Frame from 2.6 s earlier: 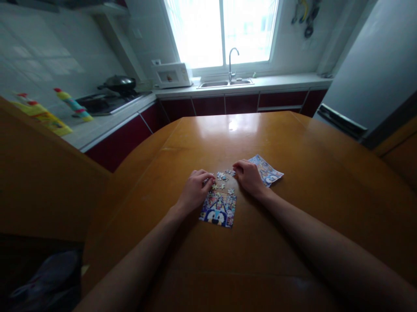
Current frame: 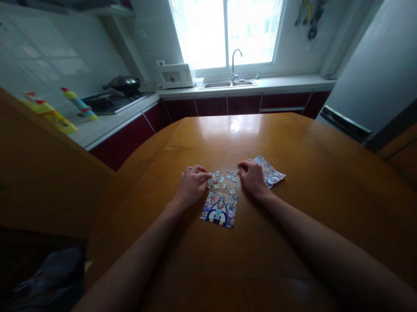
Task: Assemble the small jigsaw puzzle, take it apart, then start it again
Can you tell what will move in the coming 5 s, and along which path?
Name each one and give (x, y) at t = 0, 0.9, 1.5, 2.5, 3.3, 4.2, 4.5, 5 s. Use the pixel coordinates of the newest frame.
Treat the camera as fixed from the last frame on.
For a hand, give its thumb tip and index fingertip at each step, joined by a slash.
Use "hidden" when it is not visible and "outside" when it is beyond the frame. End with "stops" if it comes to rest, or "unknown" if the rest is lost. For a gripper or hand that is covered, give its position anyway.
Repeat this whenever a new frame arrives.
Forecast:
left hand: (208, 178)/(212, 179) (213, 183)/(217, 179) (215, 201)/(213, 196) (227, 192)/(226, 198) (228, 187)/(229, 187) (227, 187)/(231, 185) (227, 186)/(228, 186) (225, 183)/(227, 184)
right hand: (241, 167)/(236, 168) (241, 168)/(233, 170) (240, 169)/(233, 171) (232, 194)/(228, 194) (234, 190)/(229, 187) (234, 189)/(231, 189) (233, 190)/(231, 188) (235, 187)/(233, 188)

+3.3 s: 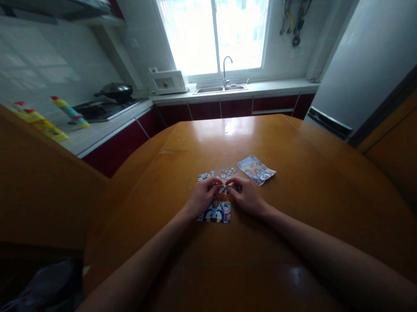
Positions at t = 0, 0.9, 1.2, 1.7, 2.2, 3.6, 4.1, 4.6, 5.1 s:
right hand: (228, 189)/(224, 185) (228, 187)/(226, 187) (227, 188)/(225, 187) (230, 186)/(227, 187) (225, 189)/(227, 186) (227, 185)/(228, 185) (229, 183)/(232, 183) (230, 182)/(229, 188) (231, 181)/(230, 184)

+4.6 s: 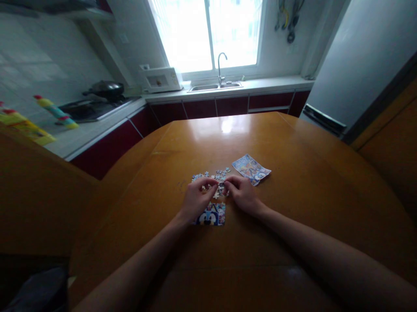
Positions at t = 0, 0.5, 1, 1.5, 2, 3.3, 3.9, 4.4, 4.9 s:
small cartoon jigsaw puzzle: (210, 214) (210, 214) (210, 214) (209, 217) (208, 215) (217, 213) (217, 213) (219, 213) (218, 223)
left hand: (217, 185)/(219, 185) (216, 186)/(218, 186) (206, 190)/(206, 194) (197, 219)/(200, 209) (201, 210)/(203, 209) (215, 186)/(215, 183) (218, 188)/(218, 189) (217, 199)/(218, 201) (221, 208)/(220, 205)
right hand: (224, 183)/(223, 189) (225, 182)/(224, 185) (238, 183)/(234, 170) (229, 191)/(219, 190) (209, 223)/(207, 204) (223, 187)/(223, 191) (222, 186)/(222, 189) (228, 187)/(226, 188) (227, 204)/(225, 204)

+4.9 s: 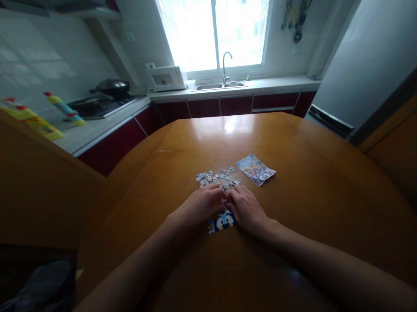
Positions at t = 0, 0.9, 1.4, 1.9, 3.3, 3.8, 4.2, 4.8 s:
left hand: (225, 206)/(224, 203) (227, 221)/(226, 214) (222, 221)/(230, 212) (221, 221)/(228, 212) (224, 200)/(221, 206) (230, 198)/(224, 203) (229, 201)/(221, 205) (229, 203)/(219, 207)
right hand: (231, 203)/(229, 203) (235, 215)/(233, 207) (239, 210)/(237, 213) (236, 214)/(233, 211) (233, 186)/(233, 188) (228, 193)/(228, 195) (228, 194)/(227, 196) (225, 199)/(224, 203)

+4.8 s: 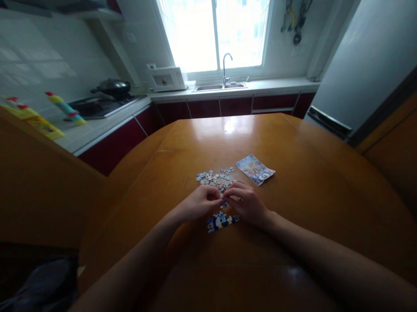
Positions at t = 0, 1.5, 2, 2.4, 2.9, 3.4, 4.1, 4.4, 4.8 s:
small cartoon jigsaw puzzle: (223, 222) (218, 225) (221, 224) (223, 224) (222, 200) (224, 193) (226, 190) (225, 192) (217, 189)
left hand: (228, 202)/(219, 206) (217, 213)/(216, 212) (210, 231)/(209, 226) (213, 225)/(217, 223) (222, 204)/(222, 209) (227, 195)/(225, 195) (228, 196)/(227, 188) (229, 192)/(225, 197) (225, 190)/(223, 194)
right hand: (225, 198)/(223, 203) (223, 227)/(224, 219) (235, 223)/(231, 221) (237, 225)/(232, 224) (226, 199)/(225, 201) (228, 195)/(226, 193) (229, 193)/(226, 192) (226, 195)/(227, 198) (233, 190)/(227, 188)

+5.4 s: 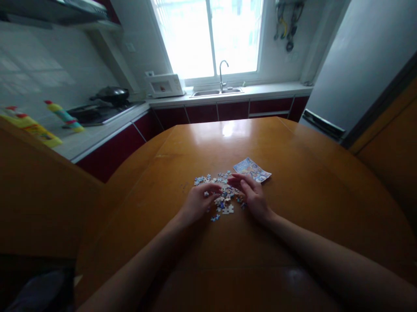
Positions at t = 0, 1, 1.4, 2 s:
puzzle reference picture sheet: (252, 171) (240, 173) (218, 190) (224, 189)
pile of loose puzzle pieces: (220, 191) (214, 184) (215, 190) (216, 204)
left hand: (221, 195)/(223, 190) (227, 203)/(229, 188) (209, 187)/(211, 175) (275, 245)/(282, 222)
right hand: (240, 180)/(233, 176) (240, 180)/(240, 174) (230, 190)/(226, 179) (346, 257)/(329, 231)

